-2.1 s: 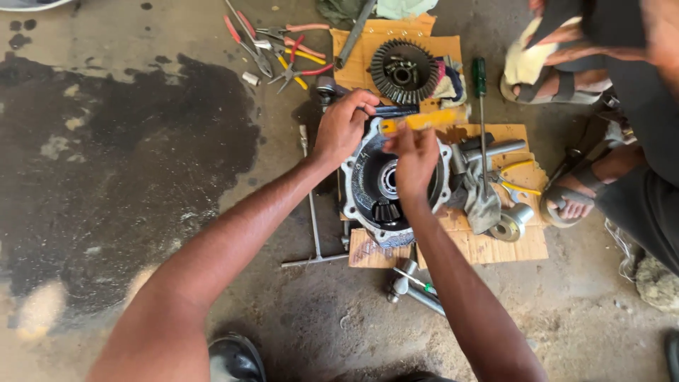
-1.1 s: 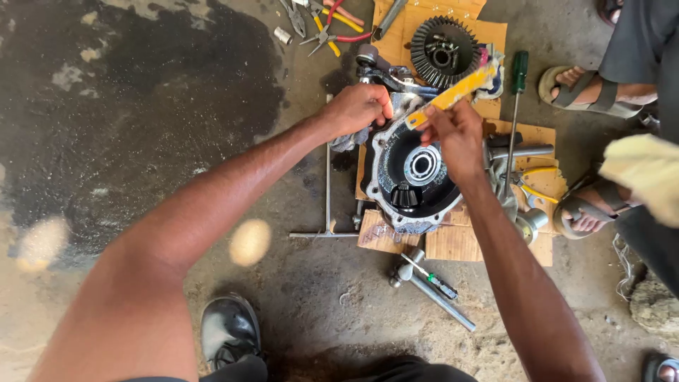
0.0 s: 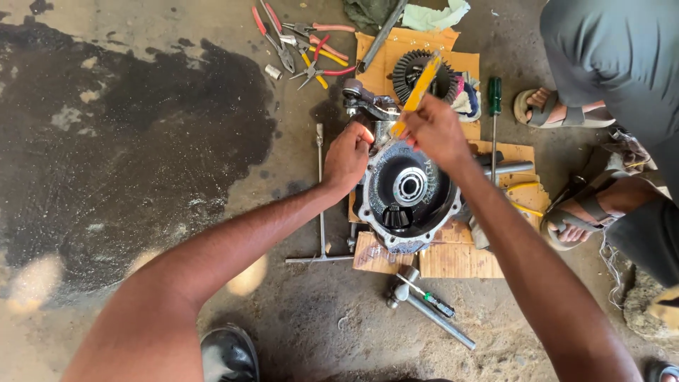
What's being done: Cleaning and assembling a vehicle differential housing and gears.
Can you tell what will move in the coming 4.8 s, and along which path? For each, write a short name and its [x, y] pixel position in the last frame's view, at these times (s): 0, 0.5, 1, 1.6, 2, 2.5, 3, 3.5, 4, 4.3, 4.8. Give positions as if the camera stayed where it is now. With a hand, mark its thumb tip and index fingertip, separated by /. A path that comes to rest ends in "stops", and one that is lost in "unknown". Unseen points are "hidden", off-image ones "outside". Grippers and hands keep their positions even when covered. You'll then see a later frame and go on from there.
yellow hacksaw blade piece: [418, 92] [425, 111] [425, 118] [429, 109] [435, 118] [429, 117] [415, 128] [426, 136] [438, 145] [417, 135] [412, 168]
dark grey and white rag: [353, 180] [353, 183] [351, 183] [347, 175] [296, 179] [300, 174] stops
left hand: [363, 142]/[367, 139] [356, 137]/[365, 140] [356, 139]/[364, 139] [362, 132]/[368, 132] [323, 146]/[329, 140] [360, 129]/[370, 130] [366, 129]/[372, 139] [368, 141]/[371, 145] [359, 144]/[361, 141] [324, 151]/[321, 145] [351, 164]/[350, 170]
right hand: [406, 115]/[406, 119] [406, 127]/[405, 130] [409, 131]/[408, 130] [407, 127]/[407, 127] [415, 128]/[415, 131] [404, 132]/[405, 135] [397, 138]/[397, 143] [409, 139]/[407, 143] [419, 149]/[420, 154] [404, 145]/[406, 147] [393, 180]/[393, 180]

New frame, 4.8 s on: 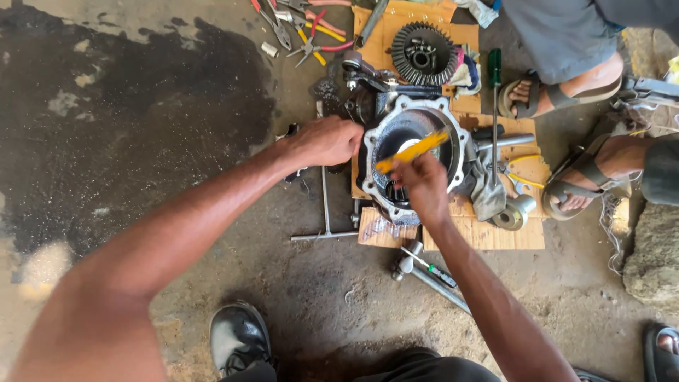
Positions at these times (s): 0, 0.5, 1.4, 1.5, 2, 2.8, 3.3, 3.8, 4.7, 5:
yellow hacksaw blade piece: [414, 152] [424, 181] [400, 199] [399, 200] [393, 201] [358, 215] [399, 188] [394, 187] [396, 182] [390, 177]
left hand: [350, 149]/[350, 155] [359, 186]/[365, 181] [313, 132]/[323, 116] [331, 148]/[333, 150] [349, 163]/[344, 169] [358, 169]/[353, 169] [370, 181]/[356, 172] [366, 177]/[353, 166] [349, 165]/[352, 167] [356, 148]/[366, 146]
right hand: [395, 164]/[394, 164] [406, 188]/[406, 191] [416, 198]/[392, 177] [406, 196]/[388, 184] [391, 198]/[388, 196] [361, 197]/[354, 199] [393, 186]/[394, 190] [386, 184]/[386, 188] [382, 175]/[380, 177] [372, 168]/[368, 169]

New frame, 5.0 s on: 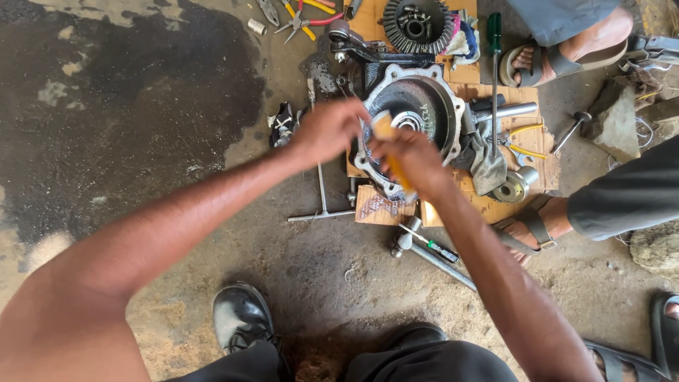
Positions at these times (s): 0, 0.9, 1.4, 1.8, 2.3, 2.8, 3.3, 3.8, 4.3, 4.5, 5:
yellow hacksaw blade piece: [393, 158] [374, 161] [427, 139] [386, 168] [385, 171] [388, 198] [385, 168] [412, 140] [379, 170] [378, 168] [361, 186]
left hand: [357, 129]/[367, 127] [357, 95]/[363, 95] [394, 163]/[391, 168] [378, 158]/[372, 169] [355, 162]/[348, 168] [362, 154]/[352, 165] [365, 150]/[352, 167] [369, 130]/[349, 169] [371, 130]/[352, 168] [371, 130]/[352, 167] [364, 130]/[355, 151]
right hand: [374, 149]/[370, 151] [368, 158]/[377, 161] [445, 116]/[433, 113] [398, 178]/[388, 157] [387, 168]/[390, 171] [376, 171]/[373, 183] [385, 165]/[387, 164] [392, 171]/[379, 158] [372, 167]/[378, 166] [372, 166]/[377, 166] [357, 188]/[357, 175]

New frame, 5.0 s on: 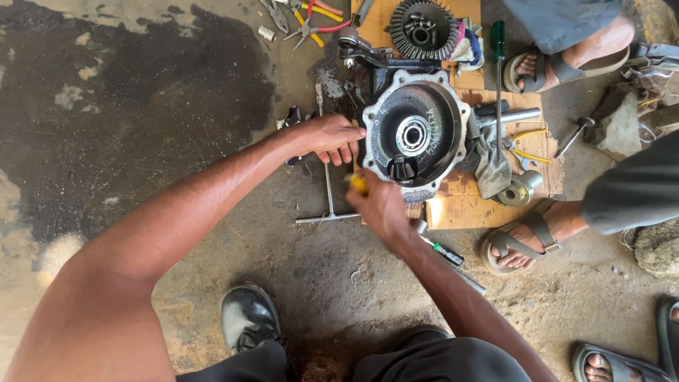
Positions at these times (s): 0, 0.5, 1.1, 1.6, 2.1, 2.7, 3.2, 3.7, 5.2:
yellow hacksaw blade piece: [362, 187] [417, 196] [416, 184] [416, 177] [410, 177] [411, 173] [415, 169] [435, 126] [441, 95]
left hand: [364, 131]/[355, 152] [351, 167]/[358, 164] [348, 164]/[357, 152] [350, 177]/[354, 166] [378, 161]/[353, 181] [371, 176]/[371, 183] [336, 158]/[340, 157] [376, 98]/[360, 104] [390, 66]/[391, 67]
right hand: [358, 188]/[358, 176] [398, 175]/[401, 181] [397, 157]/[401, 166] [396, 150]/[400, 158] [392, 161]/[392, 167] [390, 154]/[391, 159] [410, 155]/[403, 154] [430, 110]/[425, 102] [440, 110]/[436, 89]

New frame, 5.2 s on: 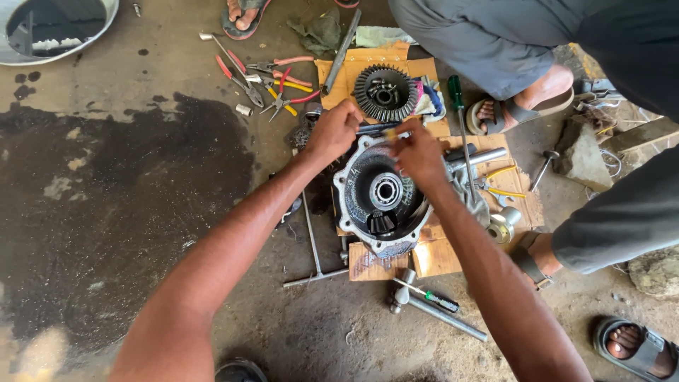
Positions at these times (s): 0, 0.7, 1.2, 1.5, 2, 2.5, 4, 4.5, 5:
yellow hacksaw blade piece: [402, 136] [390, 136] [359, 170] [387, 158] [398, 124] [379, 140] [381, 152] [363, 186] [378, 189]
left hand: [355, 117]/[356, 118] [351, 112]/[356, 117] [354, 116]/[356, 120] [361, 118]/[363, 127] [362, 157]/[355, 156] [345, 156]/[345, 160] [348, 155]/[342, 160] [358, 170]/[339, 162] [347, 170]/[336, 164]
right hand: [402, 149]/[397, 132] [385, 142]/[383, 131] [360, 175]/[355, 163] [386, 146]/[382, 133] [383, 139]/[383, 134] [364, 155]/[370, 150] [363, 164]/[365, 158] [350, 200]/[351, 199] [386, 176]/[368, 166]

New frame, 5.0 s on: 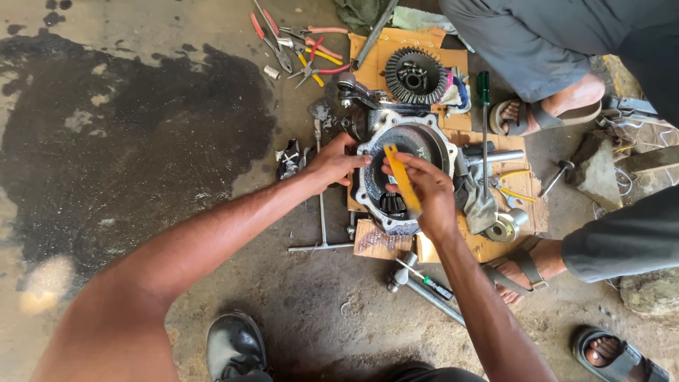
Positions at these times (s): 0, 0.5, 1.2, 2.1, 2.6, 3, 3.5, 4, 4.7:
yellow hacksaw blade piece: [403, 180] [394, 158] [401, 230] hidden hidden [390, 236] [387, 244] [406, 251] [416, 251]
left hand: [370, 158]/[358, 150] [360, 163]/[358, 150] [368, 220]/[359, 231] [376, 204]/[383, 206] [376, 205]/[384, 207] [373, 200]/[383, 203] [373, 209]/[381, 213] [378, 219]/[375, 214] [370, 229]/[364, 230]
right hand: [414, 169]/[396, 156] [389, 159]/[389, 150] [404, 230]/[405, 236] [388, 225]/[395, 228] [383, 222]/[392, 230] [389, 227]/[393, 239] [388, 220]/[383, 227] [405, 227]/[399, 233] [416, 224]/[412, 231]

